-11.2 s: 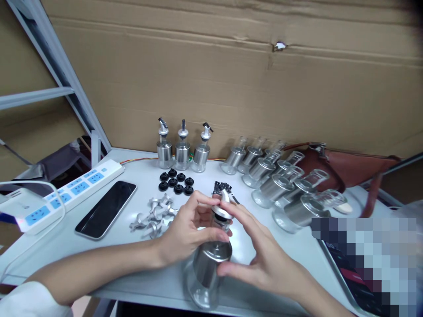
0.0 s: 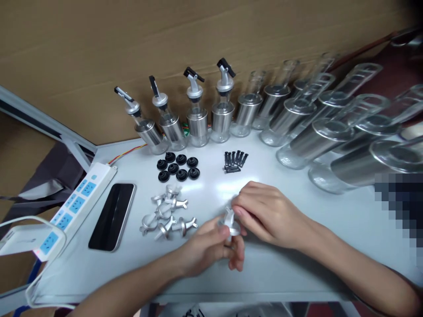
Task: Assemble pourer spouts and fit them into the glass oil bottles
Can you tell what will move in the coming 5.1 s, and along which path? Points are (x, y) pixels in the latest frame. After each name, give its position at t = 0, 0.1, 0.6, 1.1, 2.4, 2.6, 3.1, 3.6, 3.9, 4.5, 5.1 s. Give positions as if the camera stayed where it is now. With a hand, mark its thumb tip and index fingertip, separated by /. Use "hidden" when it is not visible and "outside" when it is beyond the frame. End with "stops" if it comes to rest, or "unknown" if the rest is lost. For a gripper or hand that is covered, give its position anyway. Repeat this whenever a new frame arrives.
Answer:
silver spout body: (231, 224) (229, 225) (229, 226) (223, 220) (221, 218) (220, 217) (221, 216) (222, 218) (223, 229) (222, 229) (256, 222)
small black spout tip: hidden hidden hidden hidden hidden (242, 201) (235, 206) (237, 210) (245, 227) (243, 226) (249, 196)
black spout lever: (232, 171) (232, 171) (232, 171) (232, 171) (242, 178) stops
left hand: (226, 221)/(241, 235) (226, 220)/(238, 231) (228, 216)/(239, 231) (220, 208)/(237, 227) (223, 214)/(228, 222) (214, 202)/(225, 225) (216, 203)/(227, 221) (218, 212)/(228, 225) (214, 222)/(231, 243) (213, 226)/(236, 246) (215, 214)/(224, 217)
right hand: (235, 205)/(243, 223) (234, 207)/(238, 222) (234, 208)/(239, 223) (253, 178)/(238, 170) (252, 191)/(249, 194) (243, 205)/(247, 210) (238, 207)/(238, 209) (237, 214)/(229, 205) (244, 235)/(221, 212) (240, 226)/(228, 224) (249, 194)/(243, 213)

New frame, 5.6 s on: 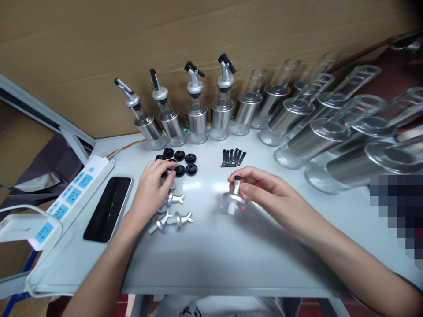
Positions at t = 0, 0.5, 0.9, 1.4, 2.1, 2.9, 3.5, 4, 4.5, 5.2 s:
silver spout body: (235, 197) (232, 199) (232, 188) (226, 197) (225, 211) (222, 215) (216, 199) (214, 202) (214, 213) (215, 203)
small black spout tip: (237, 179) (241, 181) (248, 176) (243, 187) (241, 195) (238, 203) (215, 189) (211, 193) (211, 199) (209, 186)
black ribbed stopper: (179, 171) (180, 169) (203, 187) (212, 196) (214, 210) (213, 216) (218, 212) (216, 213) (215, 223) (221, 211)
left hand: (173, 171)/(178, 167) (175, 172)/(177, 174) (194, 185)/(192, 188) (210, 206)/(204, 194) (217, 220)/(216, 209) (223, 227)/(219, 220) (214, 218)/(229, 207) (209, 220)/(221, 208) (207, 229)/(199, 230) (215, 213)/(209, 205)
right hand: (234, 184)/(230, 185) (236, 188)/(235, 188) (237, 183)/(237, 178) (228, 196)/(232, 192) (224, 212)/(233, 214) (219, 210)/(230, 216) (219, 217)/(215, 203) (223, 224)/(216, 212) (225, 233)/(227, 226) (217, 219)/(222, 203)

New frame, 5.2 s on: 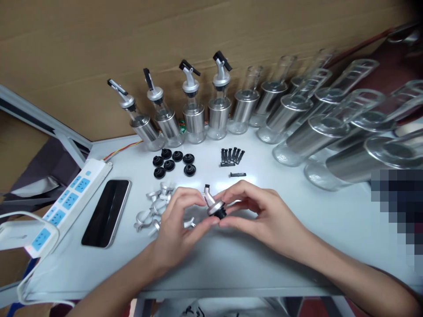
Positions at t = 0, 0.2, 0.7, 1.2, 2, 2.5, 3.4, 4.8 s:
silver spout body: (213, 204) (217, 196) (217, 201) (213, 199) (221, 208) (217, 206) stops
black ribbed stopper: (220, 213) (223, 204) (218, 214) (215, 212) (222, 221) (218, 220) stops
black spout lever: (237, 175) (237, 175) (237, 175) (237, 175) (223, 190) (221, 189) (220, 187) (217, 191)
left hand: (214, 214)/(208, 206) (219, 219)/(217, 202) (214, 215)/(218, 204) (212, 211)/(220, 204) (221, 221)/(225, 208) (218, 224)/(221, 208) stops
right hand: (216, 221)/(221, 204) (222, 210)/(219, 193) (216, 214)/(209, 202) (246, 173)/(239, 173) (232, 192)/(234, 201) (231, 194)/(235, 201) (223, 212)/(227, 194) (220, 214)/(225, 197)

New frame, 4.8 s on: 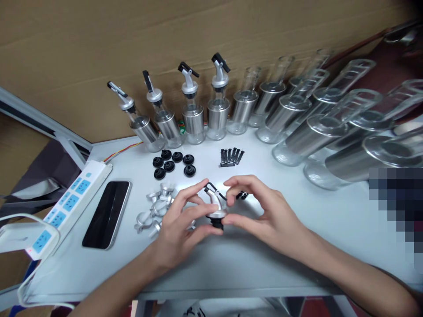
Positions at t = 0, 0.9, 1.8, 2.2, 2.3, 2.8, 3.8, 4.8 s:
silver spout body: (216, 207) (216, 209) (276, 37) (259, 52) (260, 48) hidden (234, 188) (240, 216)
black ribbed stopper: (217, 223) (215, 224) (261, 52) (249, 66) (251, 61) hidden (238, 218) (237, 242)
black spout lever: (217, 192) (214, 192) (292, 9) (269, 37) (268, 34) hidden (237, 151) (247, 187)
glass oil bottle with steel sleeve: (243, 107) (243, 107) (243, 107) (233, 113) (235, 111) hidden (241, 254) (238, 244)
left hand: (219, 227)/(219, 208) (211, 224)/(217, 210) unknown
right hand: (220, 215)/(224, 197) (220, 220)/(227, 210) (246, 77)/(263, 26) (239, 80)/(249, 43) (239, 80)/(245, 47) unknown

